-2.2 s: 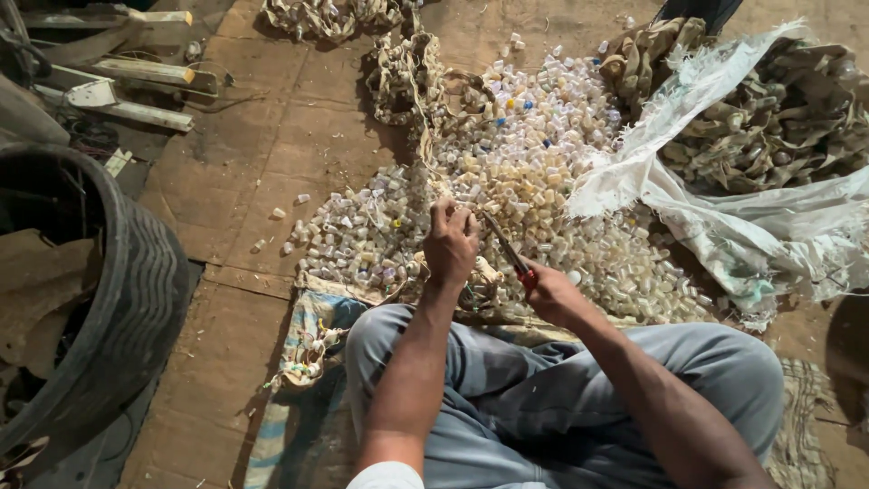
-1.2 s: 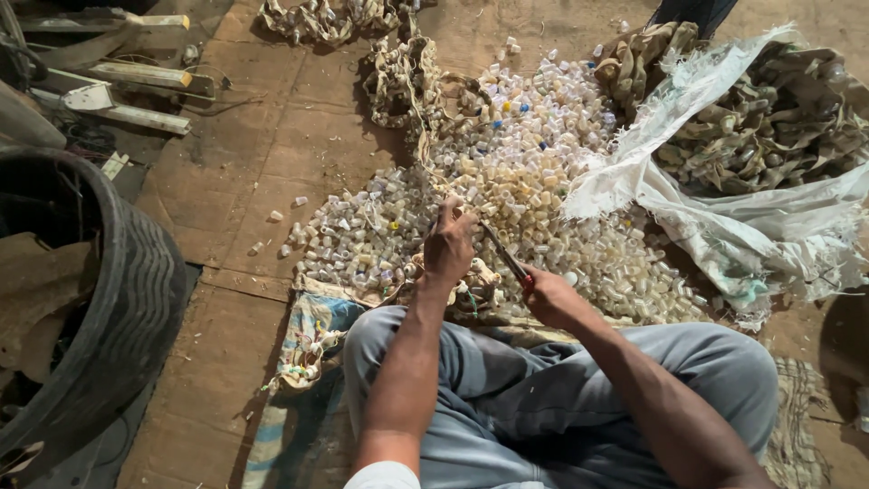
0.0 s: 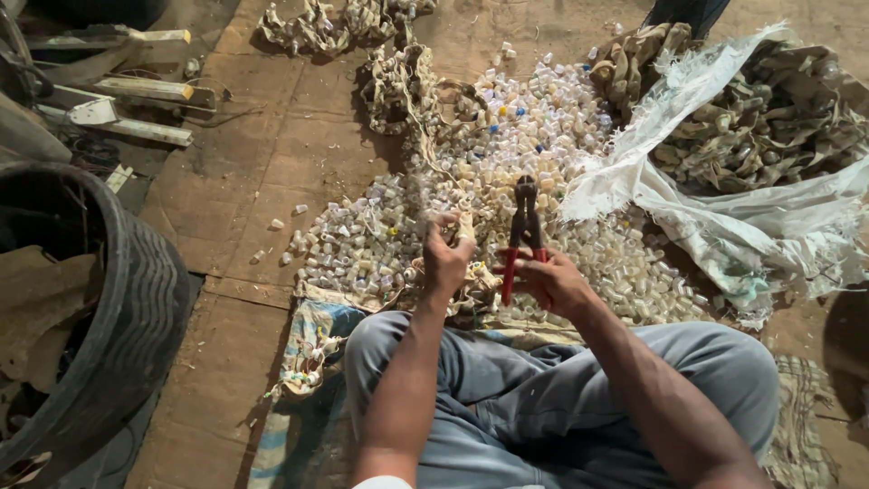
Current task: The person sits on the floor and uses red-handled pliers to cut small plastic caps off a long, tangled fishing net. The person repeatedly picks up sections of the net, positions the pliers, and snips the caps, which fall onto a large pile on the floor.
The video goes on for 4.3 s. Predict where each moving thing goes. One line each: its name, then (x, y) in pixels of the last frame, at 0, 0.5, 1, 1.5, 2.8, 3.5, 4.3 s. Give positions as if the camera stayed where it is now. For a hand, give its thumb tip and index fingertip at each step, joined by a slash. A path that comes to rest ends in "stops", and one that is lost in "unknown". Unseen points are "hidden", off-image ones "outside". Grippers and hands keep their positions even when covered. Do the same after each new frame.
red-handled pliers: (525, 234) (542, 210) (536, 206) (541, 228) (515, 261) (509, 261) (505, 257)
long tangled beige net strip: (429, 163) (456, 165) (448, 164) (440, 169) (428, 170) stops
left hand: (468, 237)/(457, 218) (512, 270)/(513, 235) (491, 261)/(497, 237) (499, 245)/(494, 237) (469, 228)/(465, 221) (480, 234)/(476, 228) (478, 232)/(475, 228)
right hand: (520, 261)/(507, 253) (518, 235)/(520, 230) (518, 240)/(529, 223) (533, 239)/(534, 236) (528, 299)/(514, 287) (530, 296)/(509, 273) (501, 280)/(516, 301)

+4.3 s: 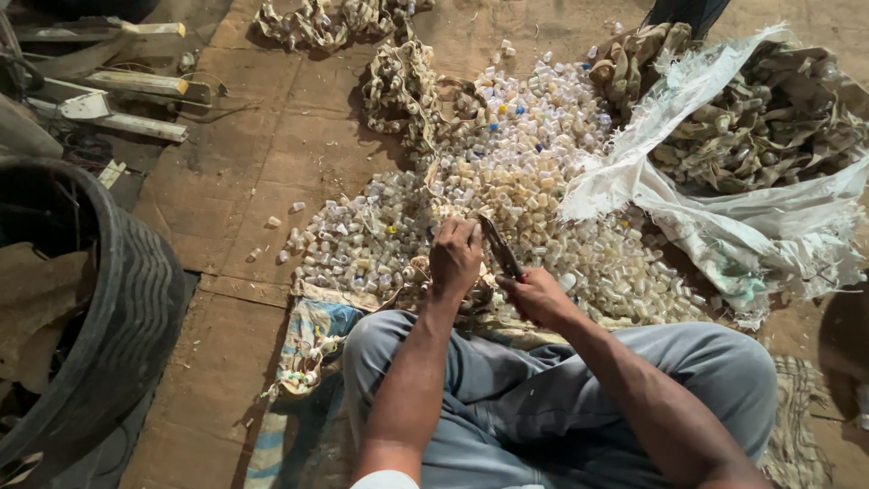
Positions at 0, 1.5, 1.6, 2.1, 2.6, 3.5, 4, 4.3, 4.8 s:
red-handled pliers: (504, 254) (534, 217) (536, 214) (543, 217) (544, 251) (516, 260) (512, 259) (508, 255) (524, 251)
left hand: (477, 228)/(474, 224) (504, 258)/(508, 233) (505, 256)/(505, 237) (505, 252)/(507, 244) (490, 236)/(489, 235) (471, 225)/(471, 227) (479, 229)/(477, 224) (476, 226)/(475, 221) (473, 235)/(475, 233)
right hand: (499, 277)/(514, 298) (513, 244)/(521, 232) (514, 245)/(523, 234) (521, 241)/(533, 234) (531, 262)/(528, 261) (539, 296)/(513, 257) (535, 295)/(516, 259) (517, 287)/(504, 259) (522, 267)/(523, 276)

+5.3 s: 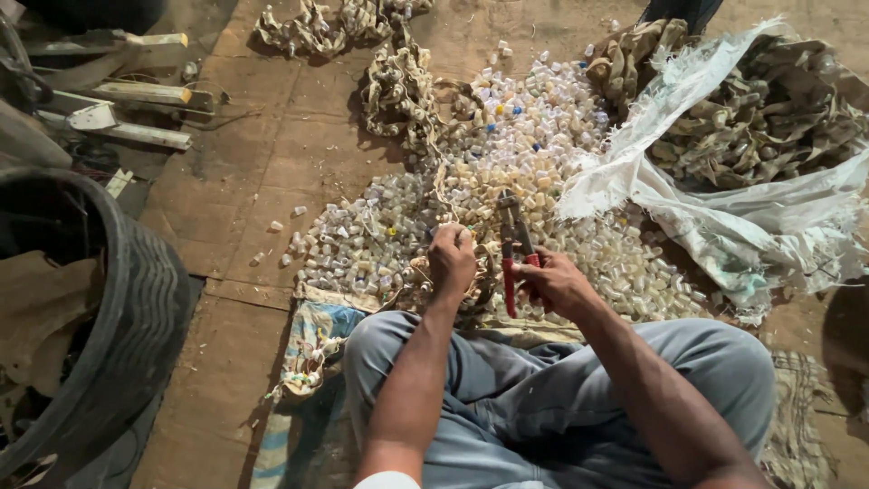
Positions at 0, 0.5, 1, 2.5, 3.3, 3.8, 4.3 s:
red-handled pliers: (516, 246) (566, 211) (514, 216) (552, 209) (546, 237) (574, 226) (533, 255)
left hand: (464, 231)/(464, 232) (448, 223)/(442, 220) (467, 245)/(426, 221) (505, 249)/(508, 237) (486, 233)/(483, 227) (486, 234)/(483, 226) (481, 229)/(479, 222)
right hand: (516, 267)/(517, 266) (553, 243)/(543, 227) (501, 255)/(507, 242) (522, 230)/(540, 217) (536, 269)/(532, 248) (564, 251)/(540, 226) (555, 286)/(536, 261)

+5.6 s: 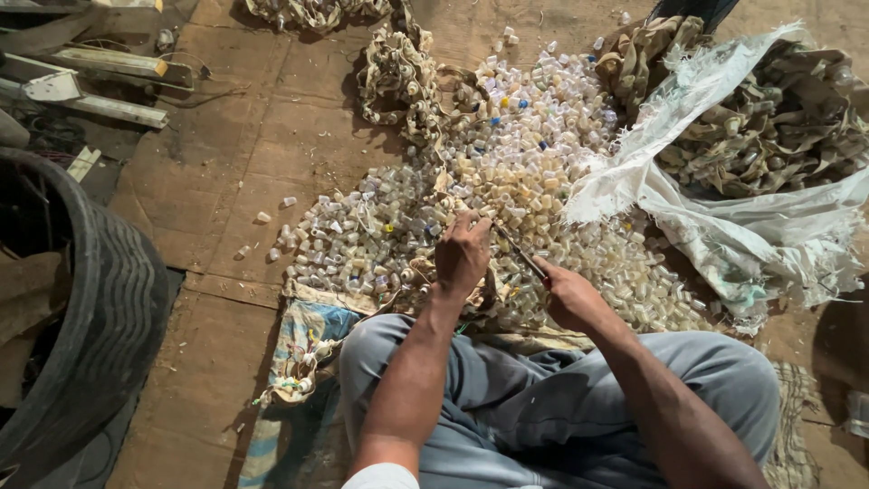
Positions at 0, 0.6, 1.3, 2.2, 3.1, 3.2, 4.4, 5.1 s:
red-handled pliers: (524, 255) (509, 255) (517, 252) (514, 276) (523, 254) (530, 258) (517, 256) (523, 257)
long tangled beige net strip: (439, 159) (436, 160) (434, 159) (417, 159) (429, 156) (432, 157) (431, 162) (439, 160)
left hand: (487, 230)/(488, 220) (484, 224)/(480, 222) (502, 230)/(475, 241) (416, 201)/(417, 215) (452, 224)/(459, 226) (445, 224)/(454, 218) (472, 232)/(471, 217) (489, 234)/(487, 216)
right hand: (553, 289)/(538, 259) (514, 283)/(514, 284) (523, 266)/(532, 271) (500, 314)/(507, 321) (514, 282)/(516, 282) (525, 280)/(521, 288) (554, 291)/(531, 250) (553, 294)/(536, 249)

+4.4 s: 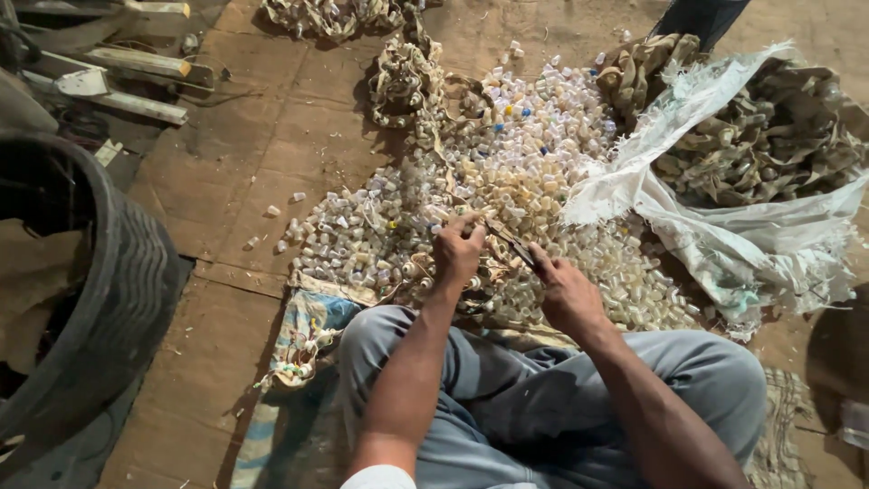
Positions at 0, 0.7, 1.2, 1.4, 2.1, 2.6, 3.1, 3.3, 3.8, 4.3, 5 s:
left hand: (478, 226)/(477, 213) (494, 229)/(493, 213) (490, 233)/(484, 202) (480, 216)/(462, 205) (481, 222)/(478, 224) (476, 220)/(465, 221) (471, 231)/(467, 232) (474, 229)/(470, 229) (477, 226)/(474, 228) (484, 217)/(478, 215) (466, 231)/(461, 232)
right hand: (554, 286)/(534, 246) (553, 290)/(538, 246) (552, 292)/(533, 253) (541, 285)/(531, 260) (508, 290)/(510, 291) (510, 294)/(507, 291) (522, 299)/(522, 297) (524, 297)/(525, 296) (517, 294)/(525, 284) (512, 286)/(522, 305) (522, 280)/(523, 289)

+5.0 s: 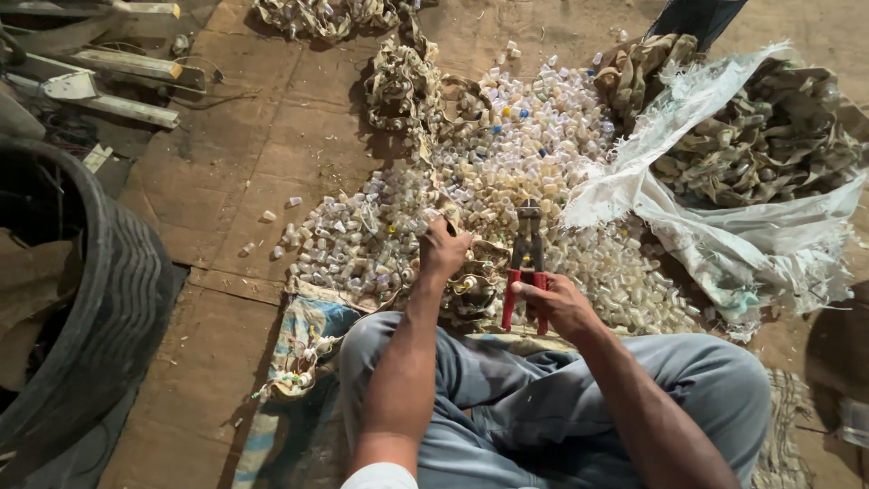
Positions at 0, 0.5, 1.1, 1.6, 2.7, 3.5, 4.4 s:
red-handled pliers: (527, 262) (533, 257) (536, 238) (551, 225) (533, 260) stops
long tangled beige net strip: (430, 163) (429, 161) (429, 158) (431, 158) (447, 169) (446, 169) (438, 167)
left hand: (458, 234)/(453, 236) (466, 218)/(466, 232) (459, 218)/(472, 229) (460, 216)/(459, 222) (515, 259)/(506, 258) (512, 246)/(503, 237) (493, 230)/(483, 227)
right hand: (516, 285)/(517, 293) (524, 285)/(520, 284) (520, 245)/(507, 258) (535, 250)/(533, 238) (526, 248)/(524, 239) (530, 241)/(524, 257) (526, 272)/(527, 279)

